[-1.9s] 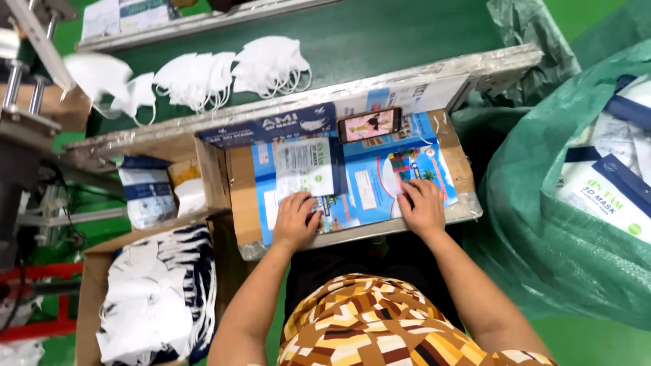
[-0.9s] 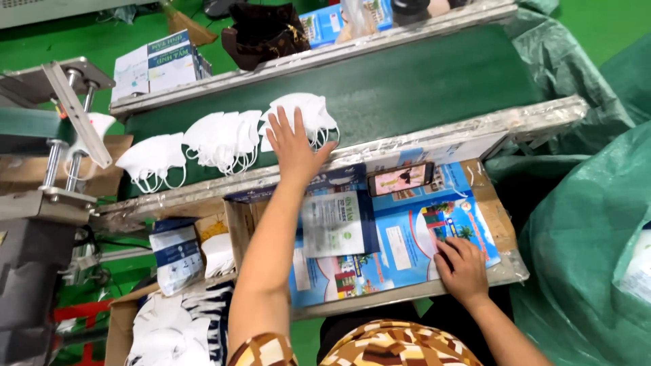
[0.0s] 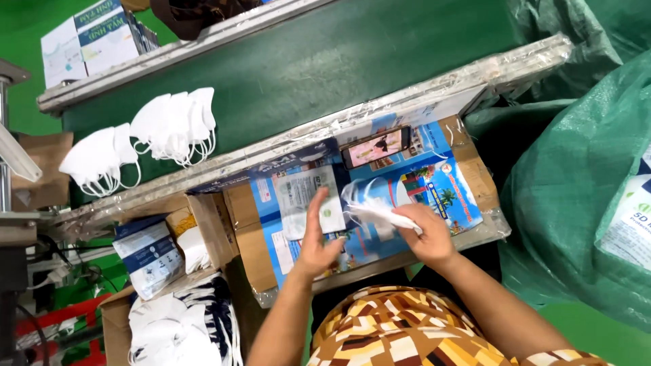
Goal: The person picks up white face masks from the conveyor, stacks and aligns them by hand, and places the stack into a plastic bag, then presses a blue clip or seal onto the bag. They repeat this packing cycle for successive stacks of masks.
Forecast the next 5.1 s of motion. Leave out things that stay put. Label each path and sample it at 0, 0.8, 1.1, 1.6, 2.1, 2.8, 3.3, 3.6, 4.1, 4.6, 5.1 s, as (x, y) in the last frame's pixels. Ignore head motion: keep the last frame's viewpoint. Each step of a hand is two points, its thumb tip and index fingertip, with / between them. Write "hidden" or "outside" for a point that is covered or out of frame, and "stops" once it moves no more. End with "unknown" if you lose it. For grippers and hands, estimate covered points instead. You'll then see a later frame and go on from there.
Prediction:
stack of white face masks: (381, 211) (403, 222) (421, 207) (360, 251) (371, 216) hidden hidden hidden hidden hidden hidden
stack of white face masks: (175, 124) (175, 124) (175, 124) (175, 124) (175, 124) (175, 124) (175, 124) (175, 124) (256, 91) (344, 194) (382, 214)
white and navy plastic mask bag: (313, 201) (311, 201) (306, 200) (298, 206) (327, 215) (357, 255) (359, 244) (349, 243) hidden hidden hidden
left hand: (343, 236)/(319, 189) (348, 211)/(346, 187) (337, 213)/(335, 200) (318, 203)/(313, 209) (356, 226)/(351, 227) (339, 216)/(335, 215) (352, 227)/(346, 225) (342, 222)/(343, 218) (292, 110)/(256, 71) (327, 213)/(333, 198) (366, 240)/(371, 196)
right hand: (399, 226)/(397, 209) (420, 230)/(410, 223) (433, 209)/(427, 198) (377, 245)/(373, 234) (365, 233)/(360, 229) (371, 252)/(364, 242) (375, 237)/(370, 231) (384, 242)/(380, 240) (495, 191)/(515, 167) (408, 216)/(405, 180) (385, 229)/(386, 199)

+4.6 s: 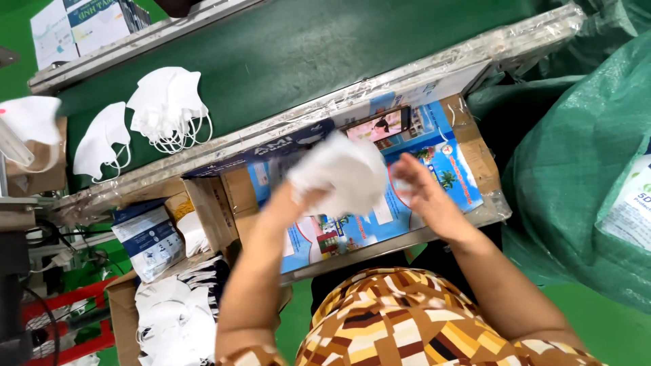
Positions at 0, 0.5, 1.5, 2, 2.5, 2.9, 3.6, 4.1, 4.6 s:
stack of white face masks: (341, 175) (381, 194) (378, 202) (523, 255) (383, 187) (375, 202) hidden hidden hidden
white and navy plastic mask bag: (304, 181) (304, 181) (304, 181) (302, 176) (296, 179) (335, 180) (354, 234) (360, 239) (363, 237)
left hand: (325, 194)/(330, 179) (365, 221)/(370, 176) (370, 210)/(376, 174) (340, 186)/(329, 165) (322, 174)/(317, 170) (355, 204)/(345, 205) (352, 201)/(349, 202) (363, 219)/(362, 214) (364, 222)/(362, 218)
right hand: (407, 197)/(404, 159) (384, 209)/(386, 179) (369, 221)/(374, 183) (425, 196)/(418, 188) (404, 204)/(389, 192) (379, 191)/(387, 187) (377, 233)/(373, 229) (377, 222)/(368, 211) (381, 222)/(370, 213)

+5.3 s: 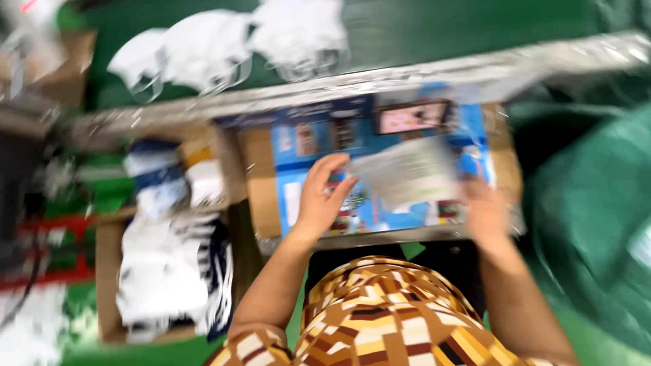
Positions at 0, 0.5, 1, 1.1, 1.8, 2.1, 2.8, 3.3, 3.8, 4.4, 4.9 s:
bunch of white and navy plastic bags: hidden (204, 264) (222, 263) (220, 266) (193, 254) (272, 216) (307, 208) (307, 185) (306, 170) (310, 165) (310, 165)
left hand: (353, 181)/(349, 167) (225, 253)/(207, 252) (233, 284)/(207, 277) (222, 284)/(202, 288) (184, 283)/(166, 274) (269, 245)/(255, 228) (281, 204)/(282, 183) (313, 193)/(315, 156) (303, 206)/(316, 180) (337, 227)/(337, 223) (235, 114)/(219, 89)
right hand: (459, 196)/(463, 187) (416, 188)/(412, 186) (396, 202)/(393, 197) (394, 203)/(392, 199) (346, 248)/(334, 242) (309, 248)/(296, 238) (403, 226)/(405, 223) (407, 226)/(411, 223) (374, 197)/(372, 185) (360, 226)/(354, 215) (407, 198)/(410, 183)

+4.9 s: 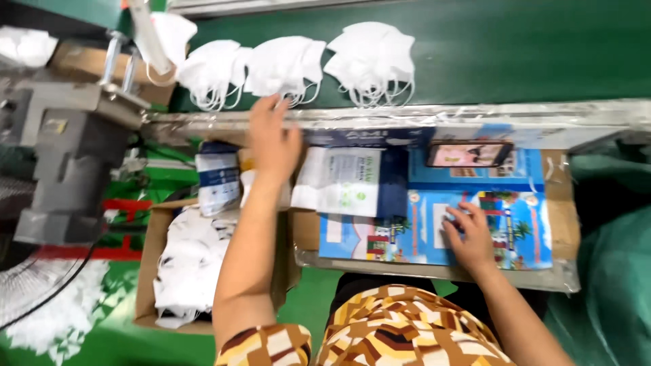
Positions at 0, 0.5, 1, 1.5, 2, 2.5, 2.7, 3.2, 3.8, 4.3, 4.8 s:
stack of white face masks: (371, 59) (422, 31) (444, 196) (443, 218) (444, 219) (441, 216) (439, 213) (444, 228) (455, 207) (446, 199) (434, 209)
white and navy plastic mask bag: hidden hidden hidden hidden hidden hidden hidden hidden (352, 181) (398, 178) (410, 182)
left hand: (295, 126)/(286, 102) (408, 64)/(413, 43) (419, 205)/(422, 186) (429, 231)/(438, 177) (425, 235)/(444, 183) (430, 229)/(447, 195) (420, 215)/(432, 177) (417, 217)/(432, 191) (381, 186)/(377, 174) (409, 200)/(404, 199) (416, 206)/(411, 198)
right hand: (445, 226)/(449, 211) (451, 222)/(453, 215) (453, 213)/(461, 187) (442, 234)/(444, 218) (431, 245)/(462, 202) (423, 238)/(457, 198) (436, 225)/(451, 202) (454, 229)/(450, 217) (477, 224)/(475, 199) (444, 205)/(443, 202) (422, 209)/(416, 213)

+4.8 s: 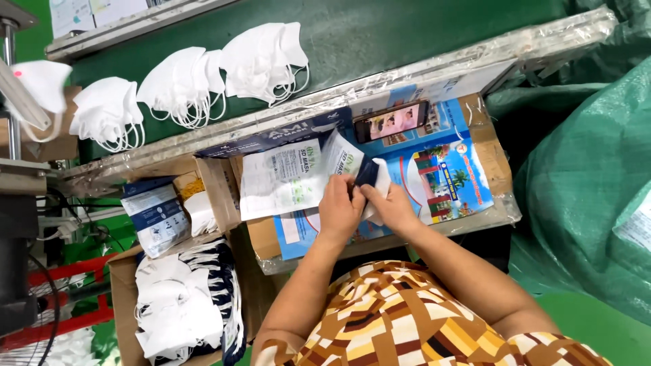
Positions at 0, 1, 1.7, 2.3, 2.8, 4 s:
stack of white face masks: (377, 185) (393, 195) hidden hidden hidden hidden
stack of white face masks: (264, 62) (264, 62) (264, 62) (264, 62) (264, 62) (388, 173)
white and navy plastic mask bag: (348, 166) (359, 188) (370, 218) (373, 218) (374, 199) hidden
left hand: (357, 188)/(351, 181) (374, 196)/(371, 196) (370, 198)/(369, 190) (378, 202)/(381, 194) (361, 168)/(362, 164) (352, 185)/(337, 134)
right hand: (368, 188)/(364, 193) (385, 213)/(381, 213) (383, 217)/(379, 201) (389, 207)/(385, 193) (409, 200)/(410, 200) (407, 183)/(413, 162)

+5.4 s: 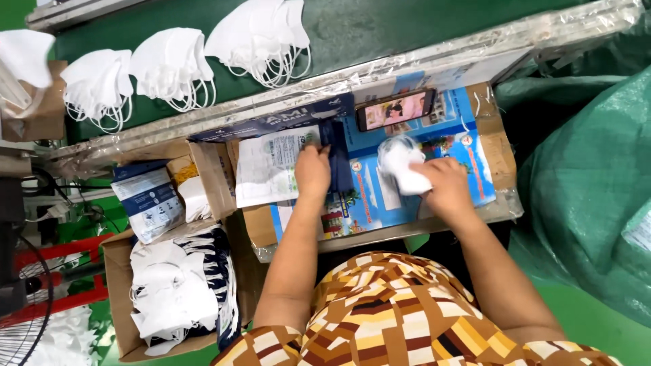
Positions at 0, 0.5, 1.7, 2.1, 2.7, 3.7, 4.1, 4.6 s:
stack of white face masks: (405, 166) (399, 180) hidden hidden hidden hidden hidden hidden
stack of white face masks: (258, 39) (258, 39) (258, 39) (258, 39) (357, 8) (396, 179) (394, 195) (475, 199)
white and navy plastic mask bag: (295, 164) (358, 165) (377, 209) (374, 201) hidden hidden hidden hidden
left hand: (324, 147)/(319, 151) (366, 186)/(358, 187) (376, 190)/(369, 188) (363, 183)/(363, 176) (381, 40)/outside (380, 199)/(383, 152) (381, 205)/(394, 173) (334, 160)/(328, 145)
right hand: (418, 183)/(415, 165) (392, 179)/(394, 168) (393, 197)/(385, 188) (401, 201)/(397, 192) (528, 169)/(531, 149) (393, 194)/(399, 163) (381, 204)/(382, 188) (436, 181)/(436, 177)

